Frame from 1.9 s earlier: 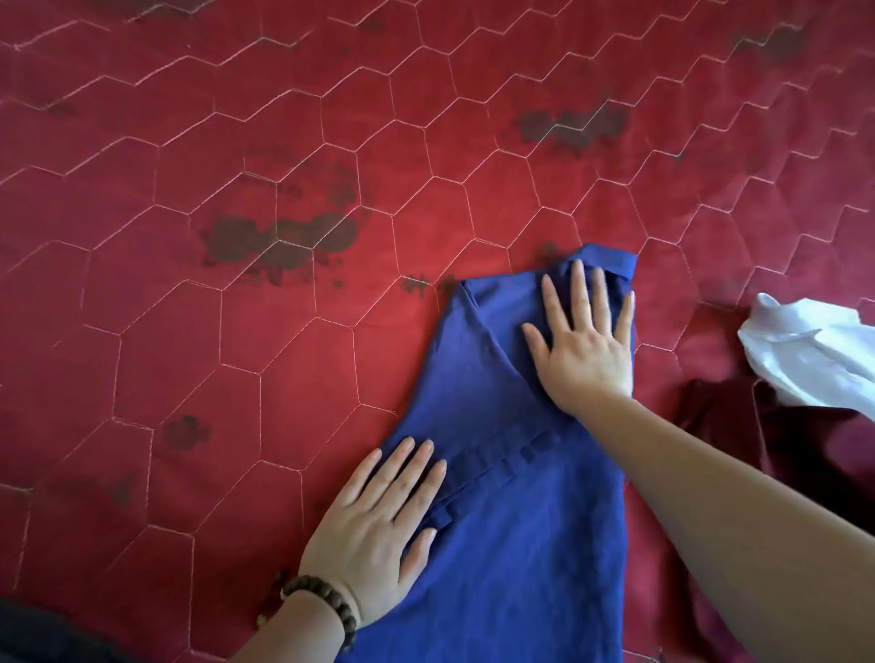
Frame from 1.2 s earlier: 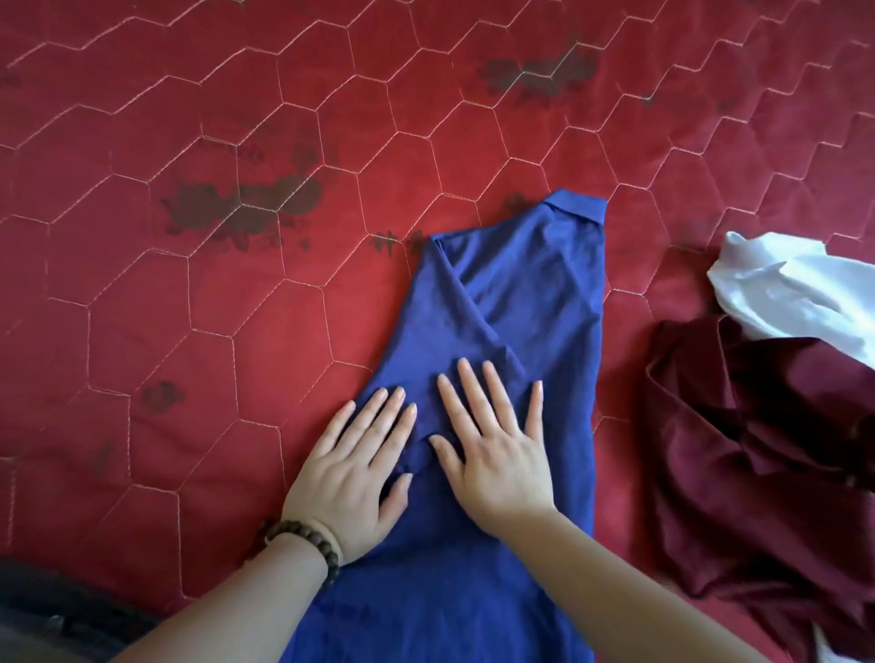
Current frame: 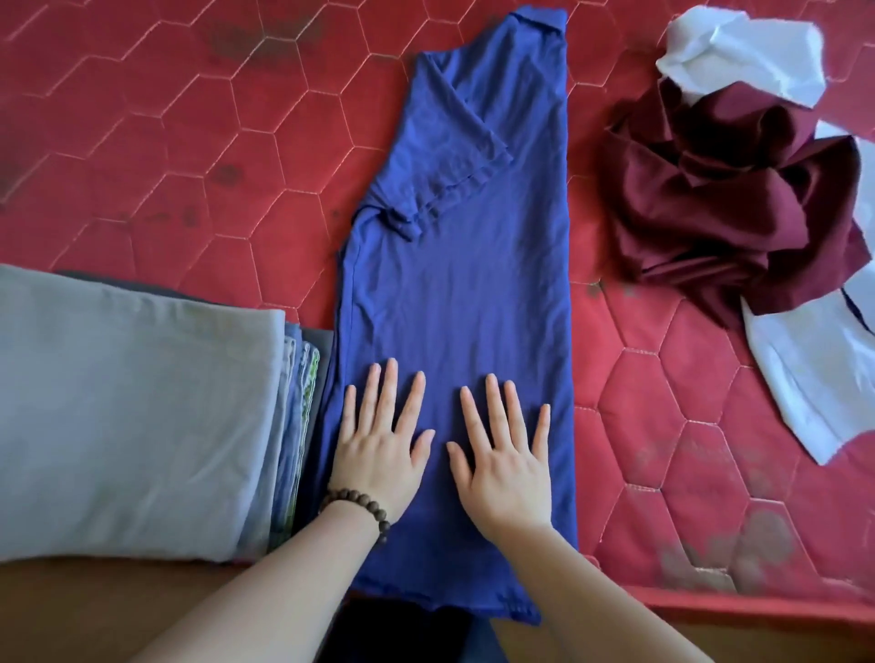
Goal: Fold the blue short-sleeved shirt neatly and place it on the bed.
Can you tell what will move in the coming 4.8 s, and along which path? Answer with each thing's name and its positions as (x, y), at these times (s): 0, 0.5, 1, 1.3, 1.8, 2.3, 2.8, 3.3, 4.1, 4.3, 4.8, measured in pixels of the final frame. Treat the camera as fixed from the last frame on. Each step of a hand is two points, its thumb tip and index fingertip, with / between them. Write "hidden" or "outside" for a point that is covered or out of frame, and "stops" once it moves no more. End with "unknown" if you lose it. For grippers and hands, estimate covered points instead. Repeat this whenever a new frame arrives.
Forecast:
blue short-sleeved shirt: (458, 314) (451, 332) (454, 339) (458, 320) (481, 239) (467, 238) (487, 276) (505, 405) (507, 344) (492, 349) (486, 307)
left hand: (426, 428)/(411, 376) (425, 578)/(402, 481) (342, 576)/(379, 535) (357, 534)/(366, 520) (398, 217)/(384, 233) (375, 257)/(375, 280) (397, 347)/(397, 358) (435, 532)/(434, 515) (373, 259)/(382, 266) (386, 255)/(383, 272) (343, 198)/(346, 224)
right hand: (455, 442)/(468, 391) (445, 556)/(471, 476) (534, 619)/(505, 570) (555, 563)/(545, 544) (567, 230)/(583, 222) (558, 269)/(555, 287) (593, 379)/(594, 386) (630, 498)/(633, 510) (608, 233)/(600, 230) (559, 226)/(553, 242) (550, 151)/(547, 152)

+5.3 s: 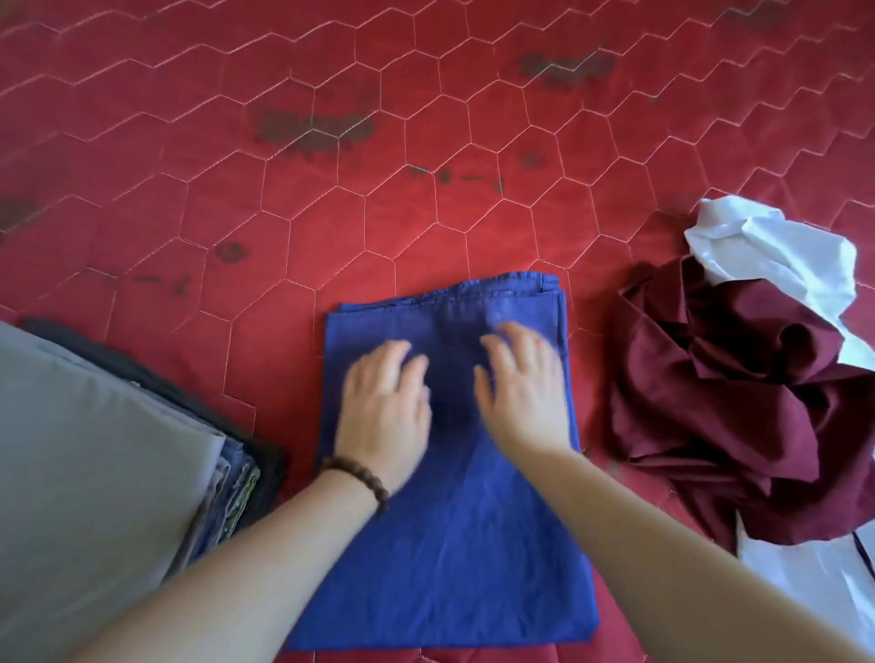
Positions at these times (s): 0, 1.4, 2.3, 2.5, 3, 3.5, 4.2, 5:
blue short-sleeved shirt: (448, 465) (445, 458) (467, 543) (500, 562) (692, 479) (504, 587) (482, 600) (489, 508)
left hand: (419, 387)/(418, 360) (417, 517)/(424, 472) (474, 372)/(497, 383) (461, 407)/(470, 401) (534, 374)/(554, 382) (340, 570)/(404, 538) (365, 569)/(291, 592) (434, 405)/(418, 351)
right hand: (484, 370)/(491, 341) (497, 535)/(516, 479) (610, 558)/(622, 559) (646, 561)/(657, 557) outside outside (485, 485)/(526, 412) (550, 451)/(578, 403)

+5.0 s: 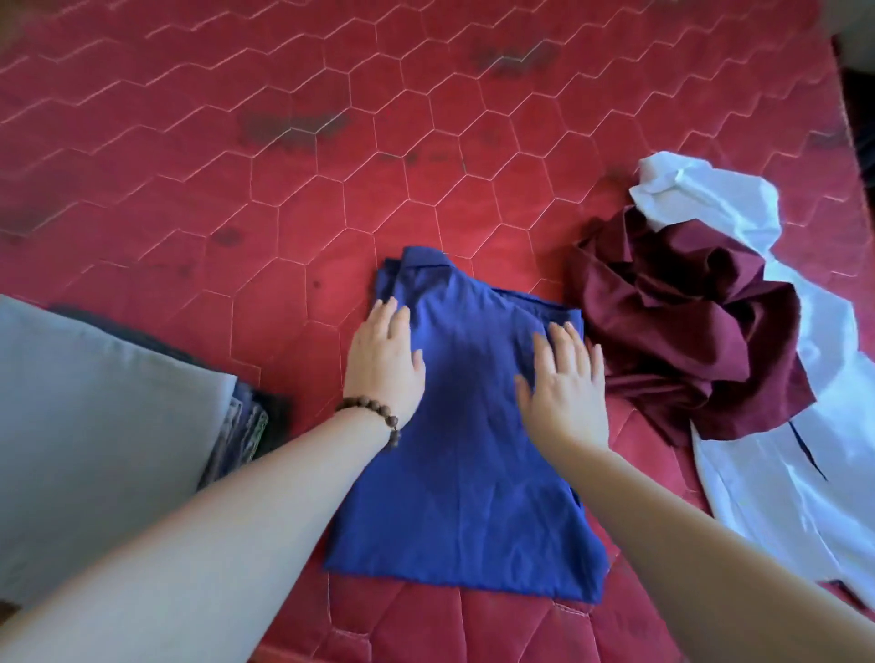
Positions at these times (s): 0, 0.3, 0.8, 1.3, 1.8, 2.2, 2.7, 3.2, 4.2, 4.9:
blue short-sleeved shirt: (472, 431) (463, 426) (467, 410) (467, 426) (464, 430) (459, 521) (468, 475) (468, 443) (461, 460) (455, 456)
left hand: (416, 347)/(398, 302) (442, 400)/(437, 347) (445, 510)/(443, 448) (389, 541)/(394, 473) (341, 532)/(401, 490) (327, 612)/(339, 624) (380, 422)/(374, 446) (350, 412)/(342, 436) (428, 445)/(438, 398) (414, 424)/(406, 369)
right hand: (521, 378)/(541, 335) (475, 404)/(488, 359) (453, 492)/(465, 440) (505, 547)/(514, 476) (558, 567)/(519, 503) (598, 660)/outside (560, 459)/(553, 461) (560, 447)/(554, 444) (477, 463)/(499, 416) (498, 455)/(525, 413)

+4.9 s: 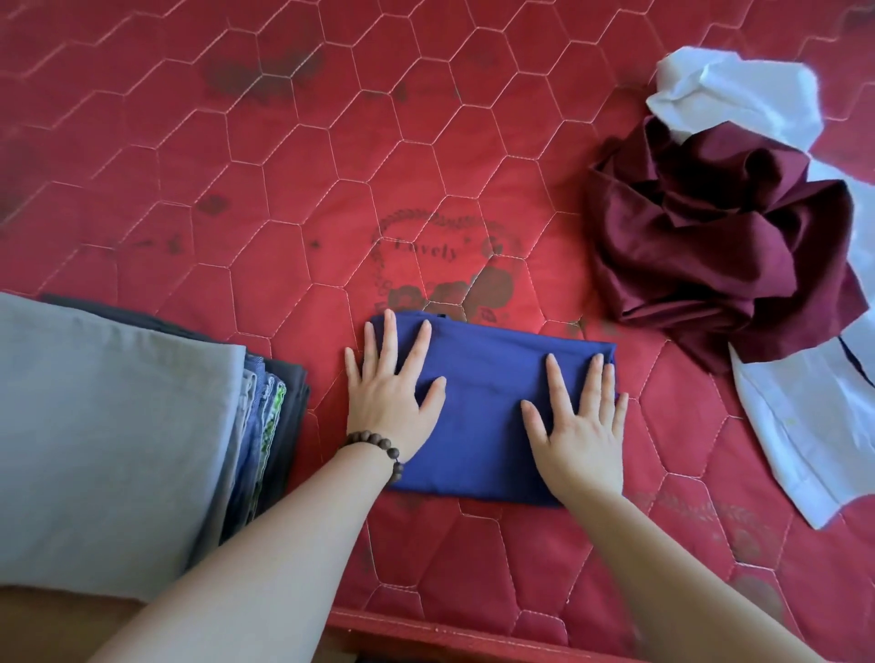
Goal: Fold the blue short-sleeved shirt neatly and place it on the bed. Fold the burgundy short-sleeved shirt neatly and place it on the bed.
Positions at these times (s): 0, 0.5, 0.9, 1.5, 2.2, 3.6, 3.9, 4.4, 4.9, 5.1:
blue short-sleeved shirt: (485, 407) (477, 411) (387, 189) (360, 210) (374, 210) (378, 217) stops
burgundy short-sleeved shirt: (722, 243) (722, 243) (722, 243) (722, 243) (722, 243) (657, 344) (697, 365) (655, 374) outside outside
left hand: (437, 380)/(422, 324) (407, 386)/(404, 339) (314, 192)/(294, 131) (303, 199)/(282, 158) (368, 228)/(366, 182) (645, 444)/(634, 375) (633, 358)/(599, 312) (598, 272)/(591, 283) outside unknown
right hand: (528, 402)/(552, 357) (550, 410)/(558, 373) (479, 204)/(494, 169) (444, 218)/(470, 179) (405, 240)/(429, 199) (667, 410)/(676, 363) (672, 392)/(655, 365) (683, 324)/(689, 304) outside unknown

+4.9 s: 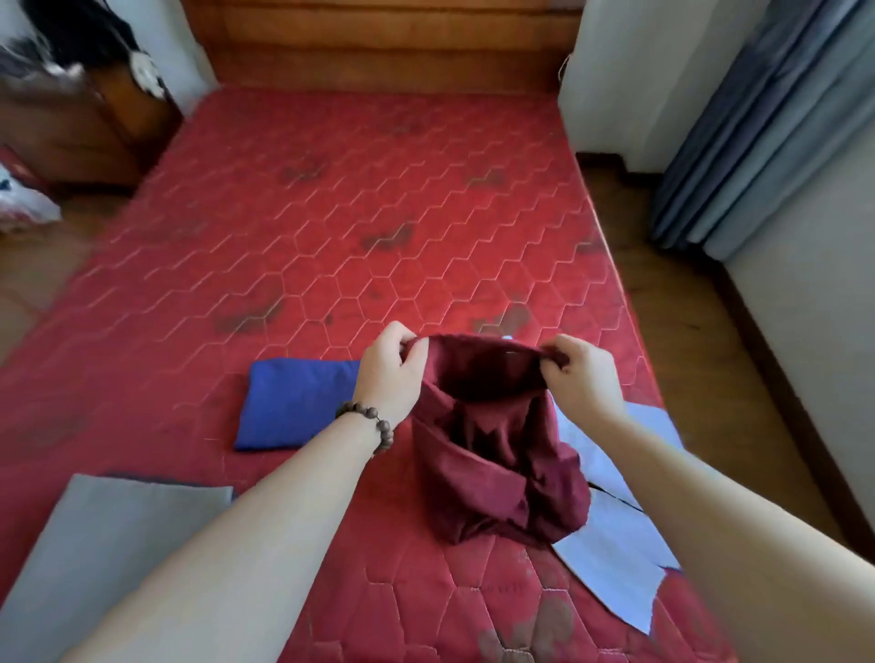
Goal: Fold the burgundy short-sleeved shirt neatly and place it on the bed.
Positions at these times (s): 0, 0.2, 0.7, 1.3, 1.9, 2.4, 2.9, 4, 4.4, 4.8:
burgundy short-sleeved shirt: (495, 440) (499, 409) (507, 239) (461, 86) outside (478, 8) (425, 63) (443, 21) outside (442, 55)
left hand: (422, 338)/(417, 354) (422, 244)/(410, 264) unknown
right hand: (550, 367)/(538, 353) (596, 285)/(574, 287) unknown

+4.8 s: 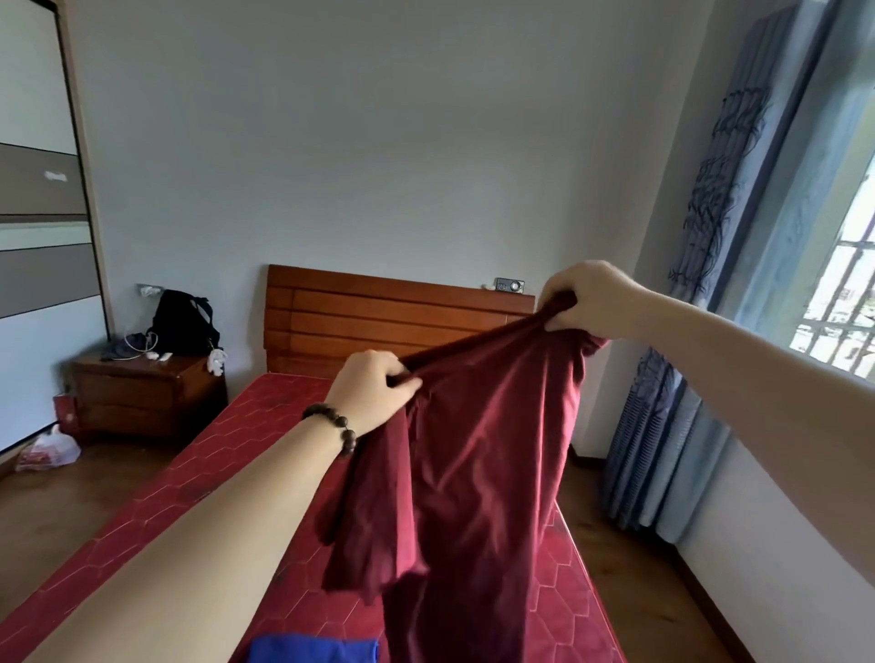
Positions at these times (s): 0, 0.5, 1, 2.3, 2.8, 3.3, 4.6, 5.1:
burgundy short-sleeved shirt: (472, 478) (452, 512) (431, 537) outside outside outside outside outside
left hand: (420, 378)/(409, 390) (390, 469)/(392, 466) (299, 516)/(295, 515) outside outside outside outside outside
right hand: (547, 324)/(538, 308) (507, 326)/(496, 313) (530, 361)/(526, 349) outside/(644, 652) (520, 643)/(519, 635) (471, 608)/(477, 584) outside/(412, 646) outside

